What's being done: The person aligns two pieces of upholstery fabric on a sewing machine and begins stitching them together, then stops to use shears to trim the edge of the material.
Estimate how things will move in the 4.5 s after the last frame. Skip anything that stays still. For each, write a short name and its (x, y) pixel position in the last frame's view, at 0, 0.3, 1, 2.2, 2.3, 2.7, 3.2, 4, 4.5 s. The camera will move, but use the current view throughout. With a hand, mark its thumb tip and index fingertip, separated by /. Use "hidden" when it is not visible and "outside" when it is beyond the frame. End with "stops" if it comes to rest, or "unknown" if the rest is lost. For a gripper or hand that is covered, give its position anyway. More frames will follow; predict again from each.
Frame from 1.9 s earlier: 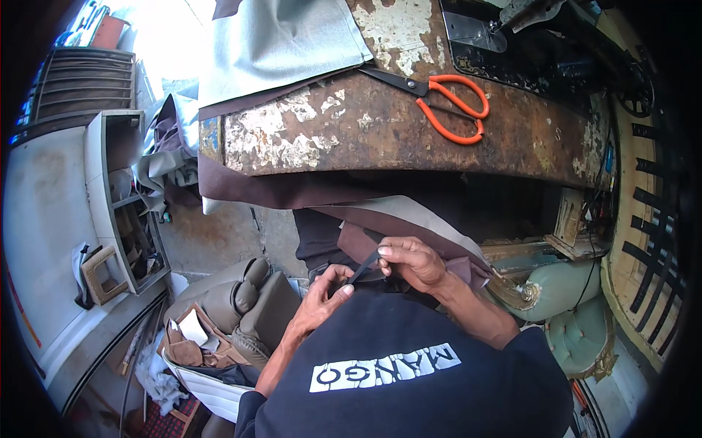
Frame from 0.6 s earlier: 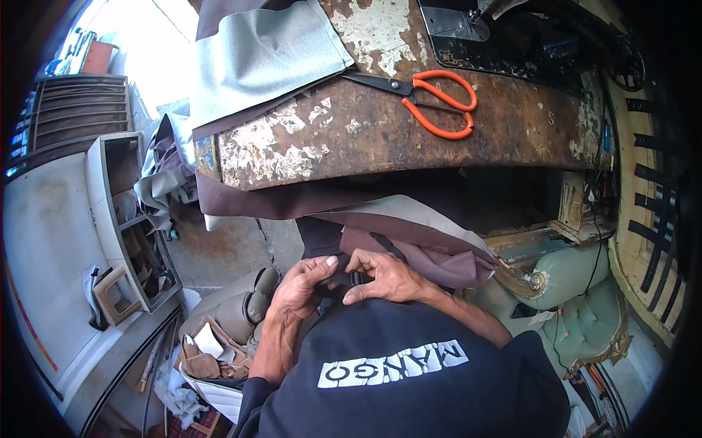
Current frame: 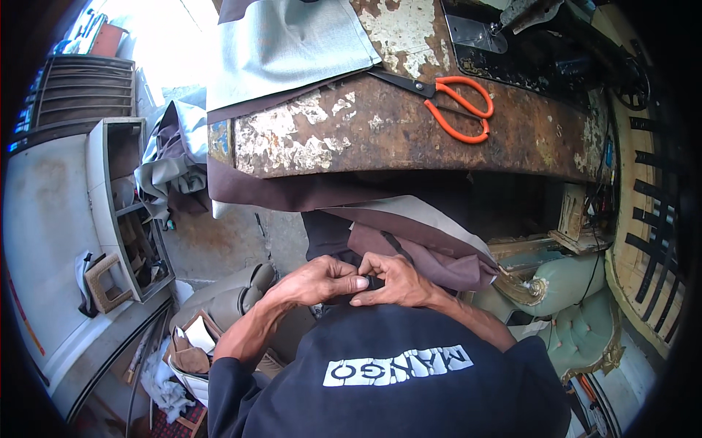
orange-handled shears: (439, 95) (439, 95) (439, 95) (439, 95) (439, 95) (439, 95) (439, 95) (439, 95) (447, 119)
large brown and grey fabric panel: (285, 46) (285, 46) (285, 46) (285, 46) (285, 46) (285, 46) (285, 46) (285, 46) (283, 8)
left hand: (366, 286)/(340, 301) (341, 281)/(320, 298) (358, 291)/(335, 295) (332, 297)/(334, 292) (329, 296)/(331, 295) (326, 277)/(319, 292) (320, 280)/(309, 296) (299, 286)/(292, 284) (358, 79)/(354, 63)
right hand: (355, 304)/(359, 281) (344, 307)/(347, 285) (350, 309)/(353, 287) (356, 306)/(355, 287) (355, 309)/(354, 289) (345, 307)/(352, 286) (348, 305)/(354, 288) (382, 253)/(374, 226) (456, 147)/(466, 114)

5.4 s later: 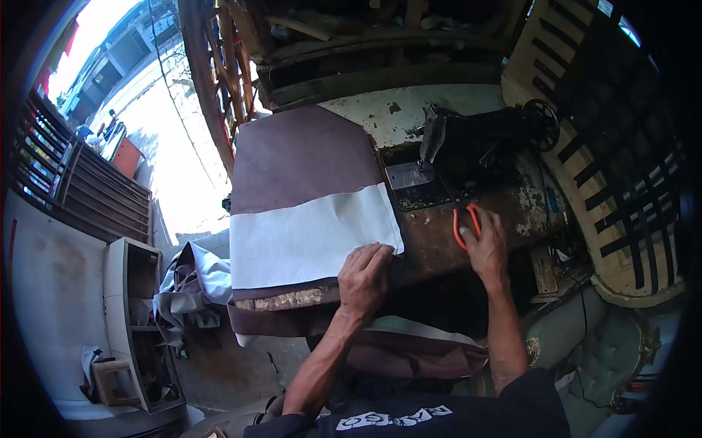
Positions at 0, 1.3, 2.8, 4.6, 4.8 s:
orange-handled shears: (463, 215) (484, 188) stops
large brown and grey fabric panel: (307, 199) (302, 200) (296, 205) (335, 240) (335, 240)
long brown fabric strip with grey backing: (384, 334) (384, 334) (384, 334) (395, 367) (366, 391)
left hand: (383, 257)/(385, 248) (361, 211)/(339, 188) (335, 200)/(335, 177) (409, 373)/(401, 344) (344, 412)/(322, 385)
right hand: (458, 228)/(469, 215) (356, 226)/(358, 202) (309, 322)/(309, 312) (421, 377)/(422, 356) (469, 388)/(460, 368)

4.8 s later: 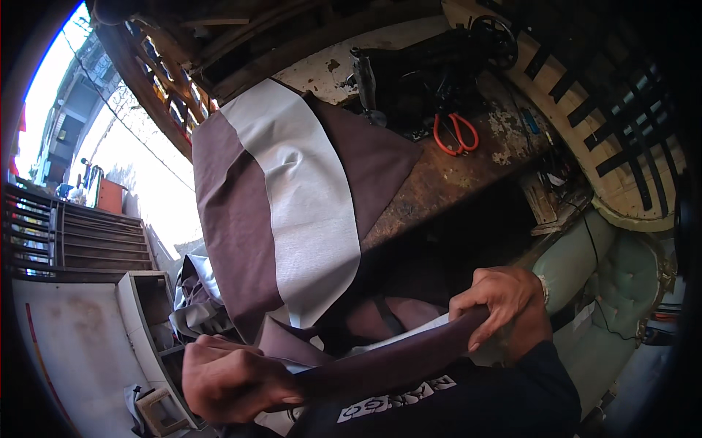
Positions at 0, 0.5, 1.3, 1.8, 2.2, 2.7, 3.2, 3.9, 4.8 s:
large brown and grey fabric panel: (287, 203) (287, 203) (287, 203) (287, 203) (287, 203) (287, 203) (323, 190) (325, 184) (314, 181)
long brown fabric strip with grey backing: (367, 364) (222, 177) (214, 222) (221, 92) (276, 171) (268, 153) (278, 152) (276, 158) (279, 149)
left hand: (310, 400)/(284, 374) (53, 171)/(56, 166) (62, 239)/(65, 229) (54, 161)/(51, 164) (259, 151)/(260, 134) (368, 136)/(364, 129) (375, 134)/(381, 124) (373, 143)/(385, 125) (380, 151)/(400, 140)
right hand: (467, 351)/(455, 329) (514, 285)/(517, 269) (511, 222)/(512, 222) (479, 156)/(488, 146) (351, 231)/(354, 221) (372, 222)/(369, 209) (360, 221)/(358, 208) (375, 214)/(375, 203) (361, 217)/(365, 209)

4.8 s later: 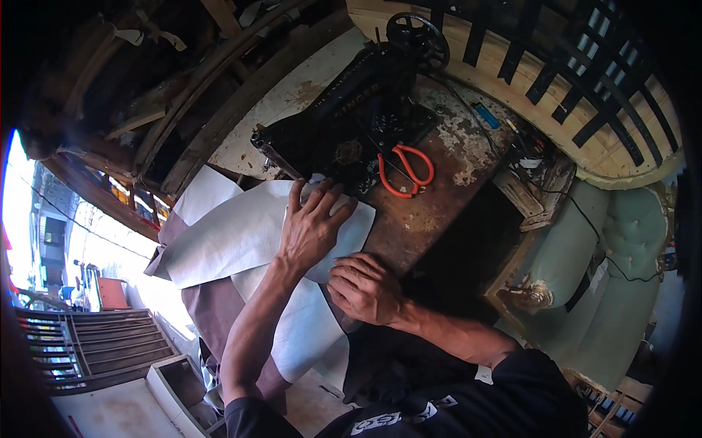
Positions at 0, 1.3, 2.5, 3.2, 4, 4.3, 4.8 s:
large brown and grey fabric panel: (269, 293) (258, 289) (259, 322) (280, 332) (337, 336) (342, 328) (336, 328)
long brown fabric strip with grey backing: (241, 232) (237, 233) (235, 280) (242, 290) (260, 306) (264, 300) (267, 300)
left hand: (333, 216)/(349, 197) (354, 211)/(354, 204) (322, 245)/(319, 222) (322, 236)/(317, 216) (340, 213)/(316, 195) (339, 210)/(314, 191) (335, 215)/(318, 192)
right hand: (335, 291)/(335, 283) (346, 336)/(344, 327) (331, 354)/(322, 361) (342, 340)/(335, 348) (435, 303)/(428, 313) (442, 296)/(443, 299) (341, 209)/(346, 203)

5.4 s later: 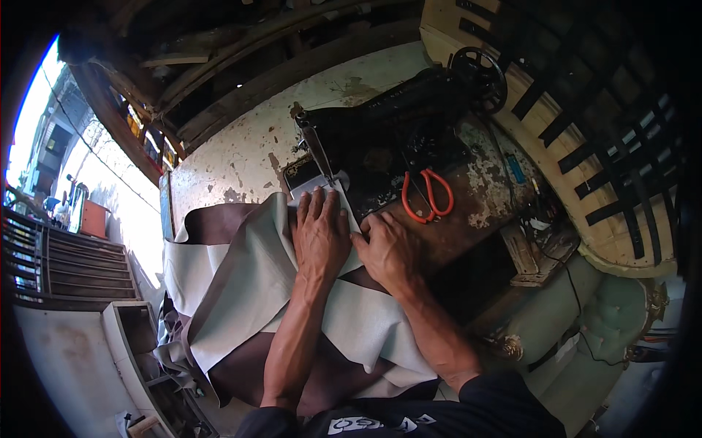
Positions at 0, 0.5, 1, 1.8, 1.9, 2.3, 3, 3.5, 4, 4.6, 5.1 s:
long brown fabric strip with grey backing: (250, 279) (252, 278) (255, 278) (251, 281) (250, 282) (249, 281) (253, 278) (250, 276) (250, 279) (249, 264) (252, 250)
left hand: (340, 214)/(331, 191) (349, 217)/(341, 194) (351, 219)/(338, 195) (352, 222)/(343, 193) (352, 223)/(344, 194) (350, 222)/(343, 193) (353, 219)/(345, 191) (350, 219)/(343, 191) (355, 226)/(346, 196) (353, 209)/(347, 185) (356, 238)/(353, 222)
right hand: (356, 232)/(368, 231) (361, 224)/(370, 228) (362, 224)/(370, 229) (358, 222)/(367, 226) (359, 217)/(368, 220) (341, 156)/(336, 146) (334, 153)/(326, 132) (343, 161)/(330, 135) (343, 164)/(328, 135) (339, 157)/(340, 138) (378, 268)/(373, 257)

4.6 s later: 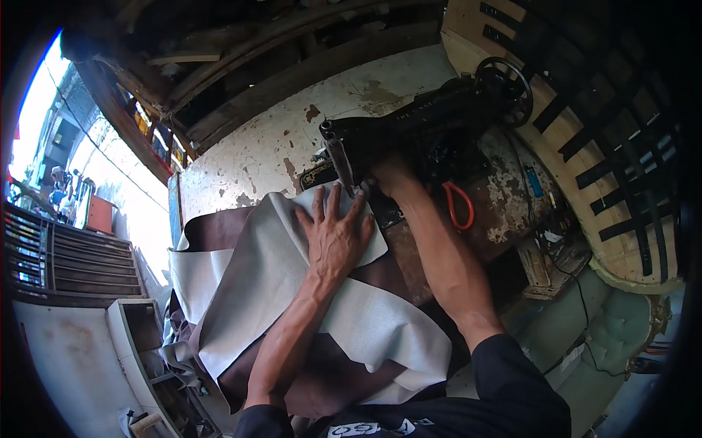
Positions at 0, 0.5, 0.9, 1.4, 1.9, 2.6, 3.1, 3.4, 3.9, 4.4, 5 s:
large brown and grey fabric panel: (327, 320) (330, 331) (330, 339) (331, 339) (330, 339) (329, 336) (325, 327) (321, 321) (320, 314) (315, 305) (311, 306)
long brown fabric strip with grey backing: (261, 274) (265, 262) (266, 264) (269, 262) (269, 263) (265, 264) (252, 253) (251, 246) (250, 238) (247, 230) (245, 234)
left hand: (368, 219)/(363, 194) (371, 249)/(369, 233) (370, 247)/(375, 237) (367, 255)/(374, 241) (369, 262)/(376, 242) (365, 275)/(373, 239) (360, 263)/(367, 225) (356, 253)/(363, 216) (352, 241)/(358, 203) (348, 232)/(361, 200) (347, 233)/(361, 202)
right hand: (355, 165)/(355, 145) (393, 281)/(389, 269) (389, 292)/(383, 279) (389, 292)/(384, 281) (388, 293)/(385, 282) (389, 286)/(380, 271) (387, 281)/(379, 264) (387, 280)/(379, 262) (389, 276)/(382, 258) (360, 166)/(354, 146) (360, 166)/(348, 140)

